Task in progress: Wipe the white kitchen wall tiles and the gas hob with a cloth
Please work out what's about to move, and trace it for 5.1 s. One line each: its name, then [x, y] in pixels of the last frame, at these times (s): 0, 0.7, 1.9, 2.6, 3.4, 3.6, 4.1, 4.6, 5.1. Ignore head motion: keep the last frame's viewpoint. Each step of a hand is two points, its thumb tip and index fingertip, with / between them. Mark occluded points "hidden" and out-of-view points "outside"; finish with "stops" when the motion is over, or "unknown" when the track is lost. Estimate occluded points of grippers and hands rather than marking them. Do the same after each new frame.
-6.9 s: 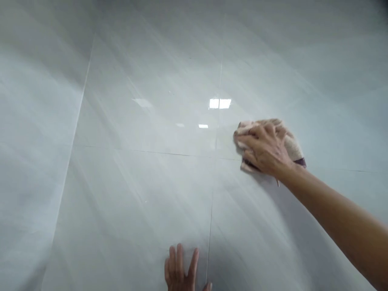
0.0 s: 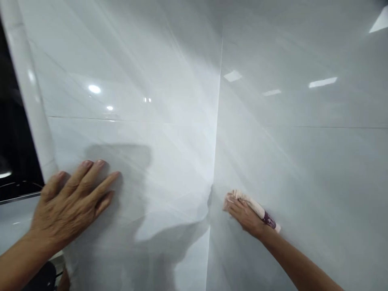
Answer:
beige cloth with purple trim: [249, 209] [204, 141] [204, 141] [201, 206] [190, 61] [149, 26] [74, 127] [207, 123] [120, 164]
right hand: [237, 213]/[225, 208] [196, 137]/[203, 126] [198, 139]/[205, 128] [197, 204]/[206, 193] [177, 47]/[186, 34] [116, 5]/outside [54, 150]/[3, 124] [196, 116]/[202, 103] [101, 188]/[68, 179]

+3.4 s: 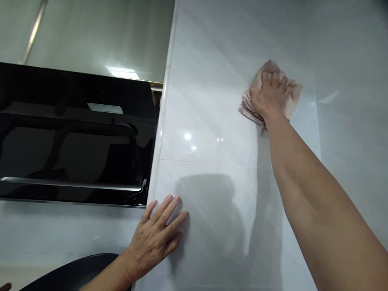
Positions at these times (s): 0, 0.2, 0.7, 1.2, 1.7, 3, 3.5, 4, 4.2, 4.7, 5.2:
beige cloth with purple trim: [270, 95] [229, 84] [172, 163] [304, 163] [194, 199] [307, 158] outside outside [288, 244] outside [239, 186]
left hand: [181, 231]/[187, 214] [180, 232]/[187, 214] [179, 233]/[186, 216] [179, 232]/[185, 215] [177, 245]/[173, 225] [176, 225]/[182, 208] [177, 223]/[182, 208] [176, 224]/[181, 208] [176, 225]/[181, 208] [166, 217]/[152, 194] [149, 208]/[153, 195]
right hand: [254, 88]/[264, 75] [209, 82]/[215, 65] [160, 179]/[147, 161] [282, 153]/[291, 136] [177, 220]/[161, 204] [295, 153]/[300, 136] outside outside/[327, 285] [275, 228]/[295, 220] outside [214, 185]/[217, 165]

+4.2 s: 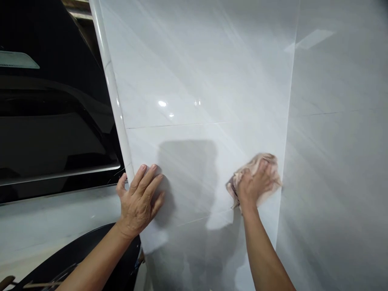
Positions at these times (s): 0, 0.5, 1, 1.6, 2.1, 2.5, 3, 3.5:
beige cloth with purple trim: [255, 179] [217, 232] [217, 144] [158, 197] [174, 279] [189, 280] [196, 149] [202, 231]
left hand: [163, 190]/[164, 176] [151, 186]/[128, 170] [129, 183]/[131, 171] [94, 212]/[109, 199] outside outside [154, 204]/[156, 182] [167, 166]/[167, 145]
right hand: [247, 171]/[261, 162] [204, 246]/[198, 234] [194, 147]/[194, 127] [139, 227]/[127, 217] outside outside [175, 163]/[170, 139] [186, 245]/[184, 230]

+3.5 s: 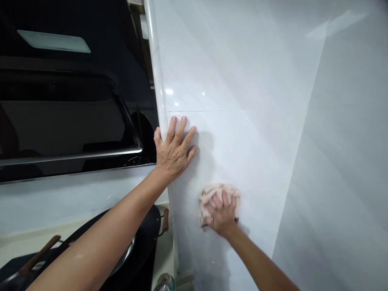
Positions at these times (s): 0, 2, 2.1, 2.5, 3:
beige cloth with purple trim: [219, 205] hidden hidden [224, 235] [268, 223]

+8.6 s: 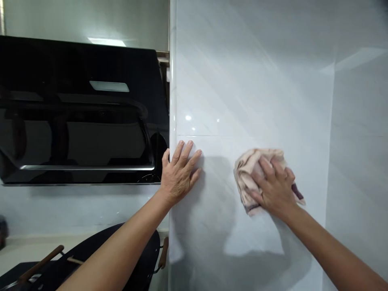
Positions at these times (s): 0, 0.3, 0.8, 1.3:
beige cloth with purple trim: hidden [234, 131] [193, 160] [212, 207]
left hand: [199, 168]/[200, 152] [196, 168]/[194, 149] [196, 185]/[195, 162] [217, 235]/[217, 205]

